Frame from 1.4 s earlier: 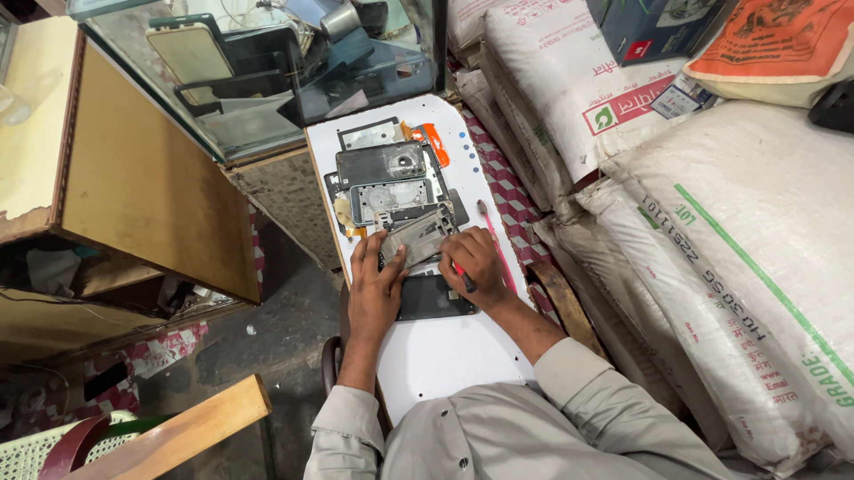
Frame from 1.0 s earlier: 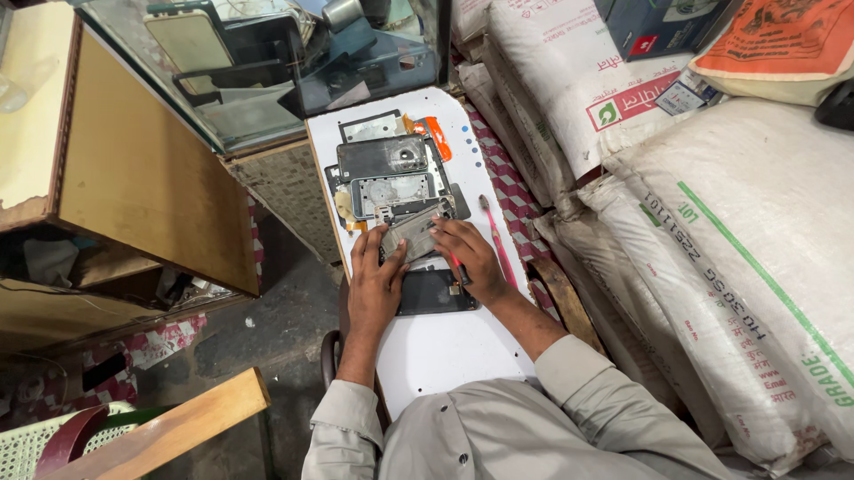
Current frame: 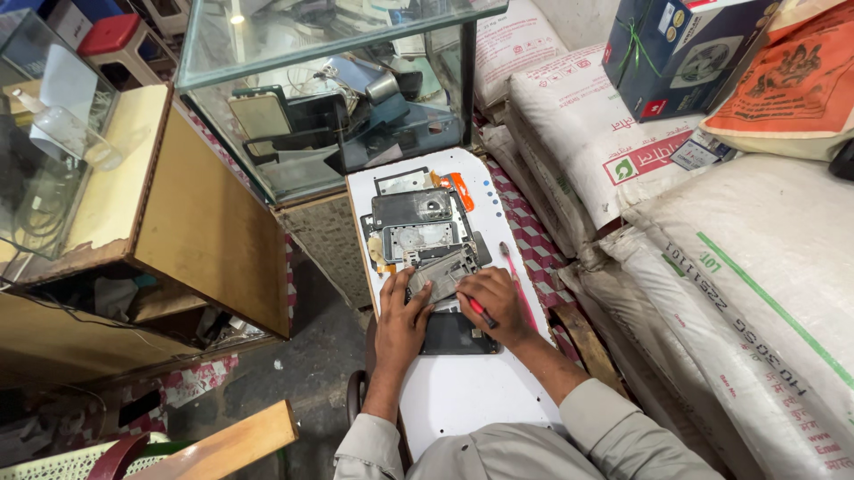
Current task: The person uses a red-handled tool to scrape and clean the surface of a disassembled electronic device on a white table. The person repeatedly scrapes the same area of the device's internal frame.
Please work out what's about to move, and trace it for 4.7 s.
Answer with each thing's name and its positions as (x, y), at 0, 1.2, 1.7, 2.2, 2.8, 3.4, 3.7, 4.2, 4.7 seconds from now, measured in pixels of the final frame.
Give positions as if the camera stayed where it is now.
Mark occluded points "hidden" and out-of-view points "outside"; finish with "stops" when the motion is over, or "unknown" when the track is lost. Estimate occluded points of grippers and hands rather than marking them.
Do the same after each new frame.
red and black handled scraper tool: (478, 308) (479, 302) (482, 306) (482, 306) (488, 299) (490, 297) (493, 294) (488, 299) (484, 306)

